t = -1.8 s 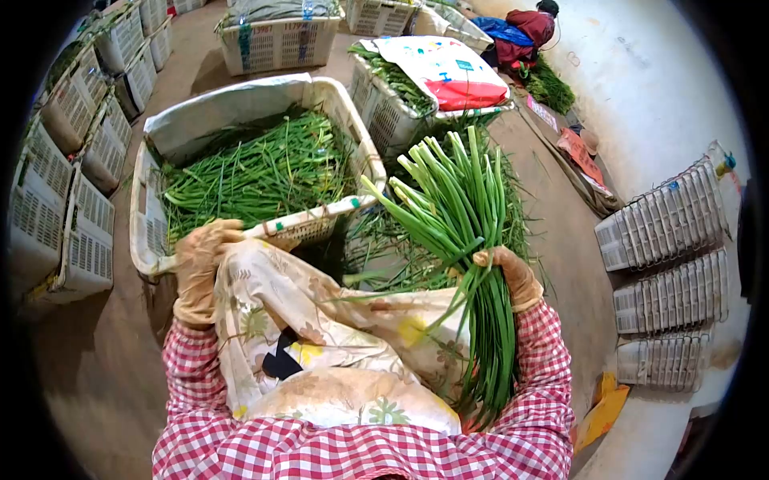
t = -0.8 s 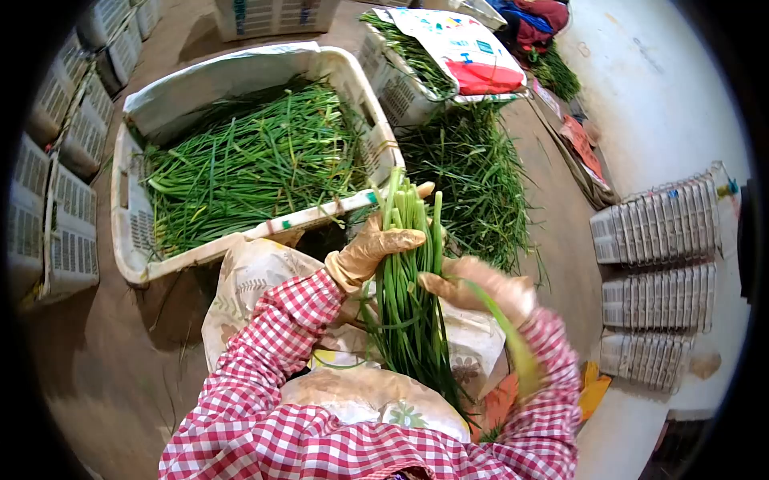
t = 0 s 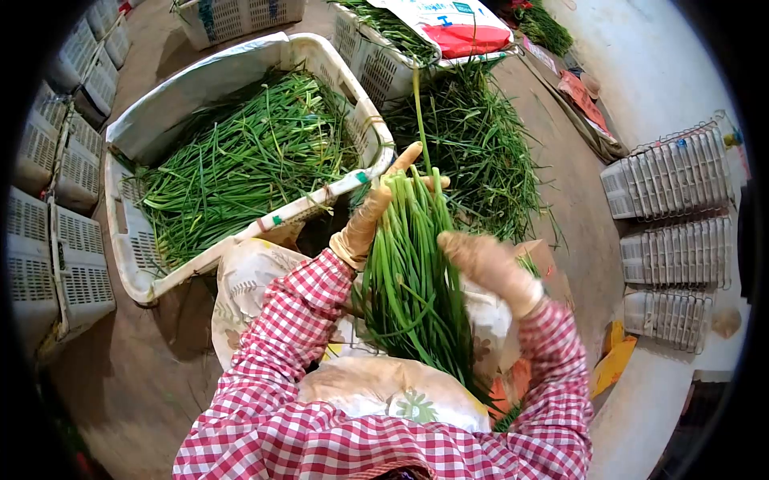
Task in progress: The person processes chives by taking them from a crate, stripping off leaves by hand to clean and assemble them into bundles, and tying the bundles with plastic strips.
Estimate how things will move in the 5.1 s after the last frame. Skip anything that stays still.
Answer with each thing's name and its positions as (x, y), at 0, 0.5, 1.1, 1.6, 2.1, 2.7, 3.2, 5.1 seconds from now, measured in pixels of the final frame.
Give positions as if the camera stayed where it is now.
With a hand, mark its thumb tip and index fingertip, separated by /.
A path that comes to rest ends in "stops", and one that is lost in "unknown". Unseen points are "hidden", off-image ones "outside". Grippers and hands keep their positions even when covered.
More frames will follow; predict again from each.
bunch of green chives: (417, 270) (415, 280) (401, 218) (467, 77) (540, 114) (525, 193) (657, 241) hidden
left hand: (386, 184)/(420, 150) (434, 203)/(445, 172) (394, 36)/(410, 30) unknown
right hand: (440, 239)/(446, 234) (454, 165)/(423, 178) (450, 225)/(472, 145) (443, 252)/(438, 235) (569, 205)/(614, 159) (504, 246)/(553, 217) (610, 244)/(660, 226) (519, 229)/(531, 219)

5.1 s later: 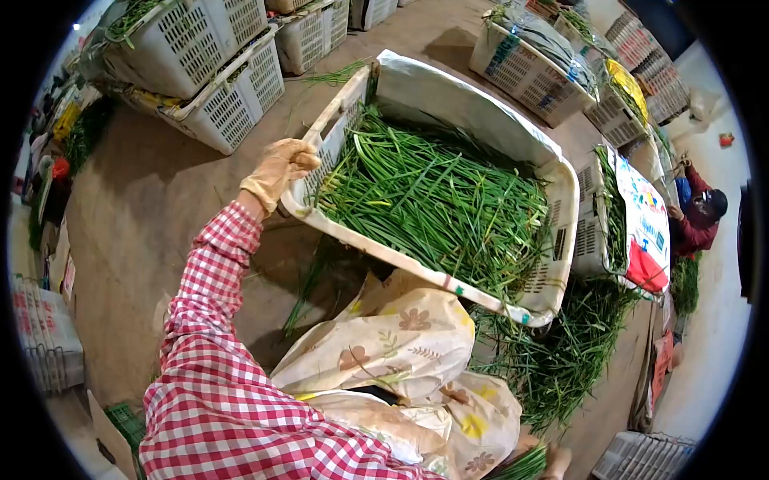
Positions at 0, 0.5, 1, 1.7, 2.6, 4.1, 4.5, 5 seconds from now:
white plastic crate of loose chives: (435, 194) (407, 171) (392, 146) (392, 150) (387, 156) (486, 242) stops
bunch of green chives: hidden hidden hidden (399, 172) (370, 221) (537, 163) (703, 307) (496, 395)
left hand: (302, 139)/(309, 150) (327, 98)/(341, 105) (317, 99)/(323, 107) (322, 103)/(323, 109) (324, 105)/(325, 109) (540, 198)/(545, 135) unknown
right hand: (554, 432)/(564, 431) (442, 209)/(452, 180) (372, 178)/(400, 143) (402, 176)/(401, 162) (368, 240)/(377, 197) (498, 213)/(501, 168) (668, 313)/(676, 268) (486, 398)/(533, 385)

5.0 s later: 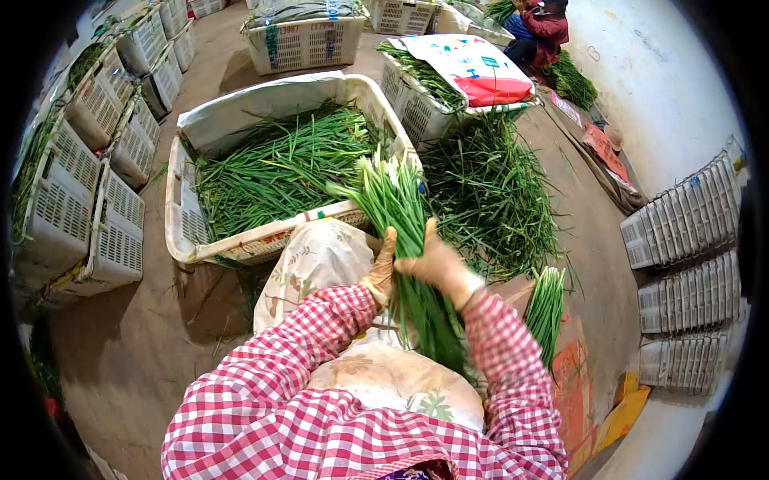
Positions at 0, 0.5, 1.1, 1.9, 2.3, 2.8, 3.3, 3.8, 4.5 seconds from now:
bunch of green chives: (415, 258) (388, 194) (366, 288) (331, 295) (338, 290) (340, 292) (345, 293) (348, 291) (363, 295)
left hand: (390, 228)/(420, 232) (389, 205)/(408, 211) (325, 341)/(333, 337) (295, 336)/(311, 315) (302, 321)/(325, 322) (306, 317)/(323, 308) (286, 299)/(321, 289) (281, 295)/(319, 281) (289, 300)/(329, 290)
right hand: (399, 263)/(440, 227) (478, 295)/(441, 253) (497, 222)/(463, 219) (399, 289)/(397, 276) (486, 251)/(499, 244) (384, 265)/(393, 251) (421, 230)/(424, 241) (391, 260)/(397, 231) (467, 205)/(469, 210)

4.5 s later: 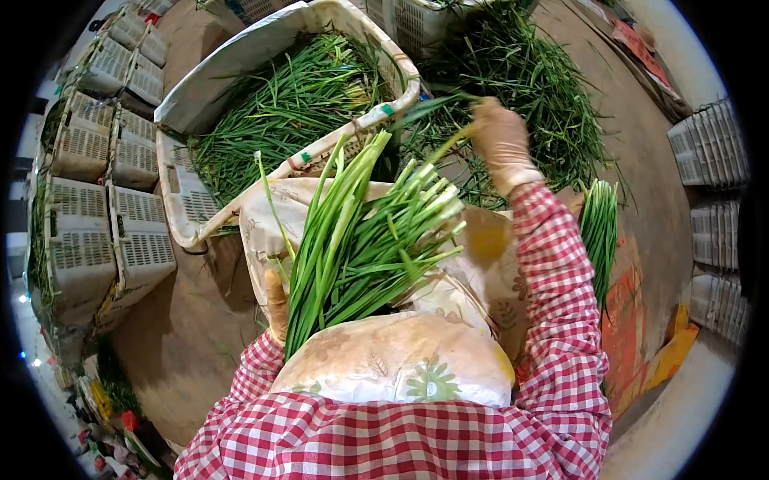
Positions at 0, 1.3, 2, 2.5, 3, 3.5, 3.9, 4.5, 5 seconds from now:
bunch of green chives: (354, 246) (344, 246) (332, 248) (352, 243) (362, 243) (347, 247) (341, 240) (334, 247) (337, 233)
left hand: (262, 273)/(317, 247) (260, 274)/(308, 244) (253, 269)/(301, 239) (310, 309)/(337, 260) (336, 306)/(350, 270) (324, 292)/(341, 260) (306, 283)/(329, 257) (268, 267)/(314, 245) (288, 251)/(318, 239)
right hand: (477, 108)/(483, 114) (470, 132)/(460, 142) (477, 178)/(480, 170) (498, 160)/(485, 183) (531, 94)/(511, 106) (371, 217)/(374, 234) (544, 100)/(548, 101) (524, 97)/(518, 116) (444, 194)/(406, 216)

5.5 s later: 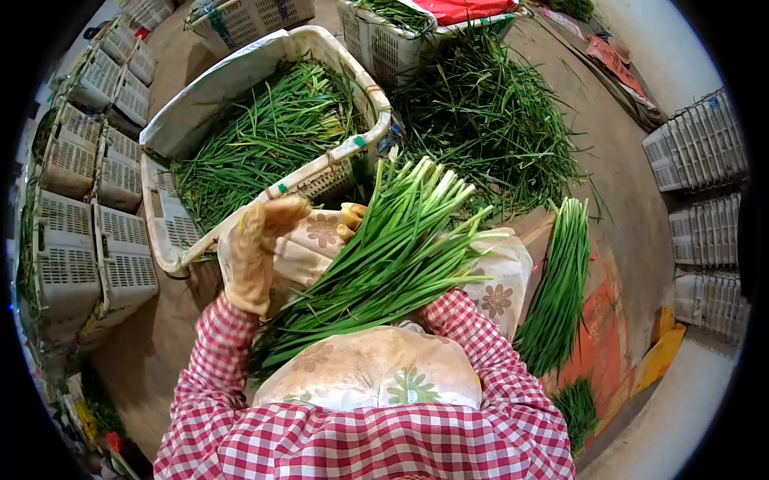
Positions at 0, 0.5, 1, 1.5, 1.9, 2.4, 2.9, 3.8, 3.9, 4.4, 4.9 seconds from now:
bunch of green chives: (384, 264) (368, 259) (347, 274) (362, 279) (368, 283) (369, 289) (379, 300) (336, 276) (339, 273) (324, 270) (331, 273)
left hand: (267, 211)/(305, 204) (327, 308)/(345, 275) (327, 320)/(334, 279) (343, 326)/(351, 301) (341, 330)/(352, 303) (341, 333)/(355, 307) (350, 344)/(365, 309) (295, 302)/(319, 289) (294, 297)/(314, 292) (292, 301)/(312, 288) (289, 300)/(314, 289)
right hand: (399, 192)/(354, 195) (504, 115)/(484, 111) (404, 211)/(396, 197) (372, 210)/(378, 183) (397, 211)/(397, 222) (377, 207)/(390, 197) (412, 162)/(395, 149) (415, 163)/(418, 175) (398, 196)/(393, 196) (337, 250)/(353, 230) (487, 109)/(477, 108)

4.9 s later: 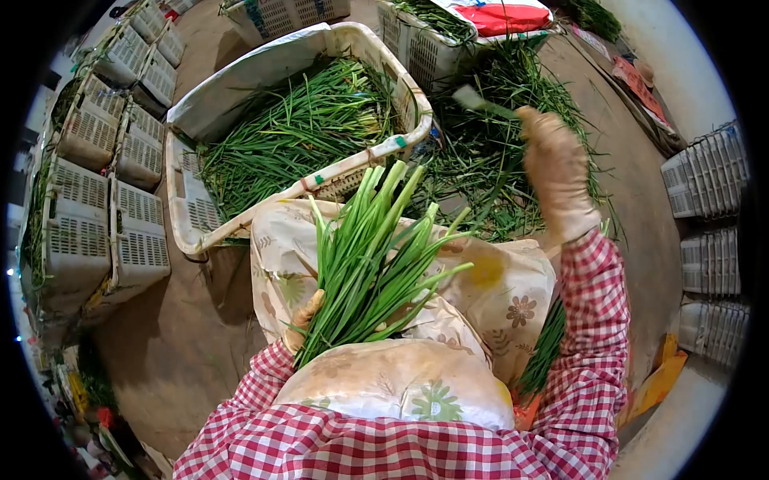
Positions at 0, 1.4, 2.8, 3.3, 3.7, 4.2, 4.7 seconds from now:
bunch of green chives: (364, 270) (361, 275) (363, 273) (347, 271) (361, 260) (372, 275) (360, 266)
left hand: (318, 295)/(344, 285) (311, 295)/(348, 279) (278, 292)/(325, 280) (283, 288)/(326, 277) (291, 273)/(334, 265) (333, 281)/(360, 261) (285, 264)/(345, 257)
right hand: (537, 125)/(528, 122) (504, 356)/(501, 340) (549, 110)/(529, 120) (501, 205)/(490, 223) (399, 302)/(394, 289) (394, 174)/(405, 203) (661, 133)/(654, 132)

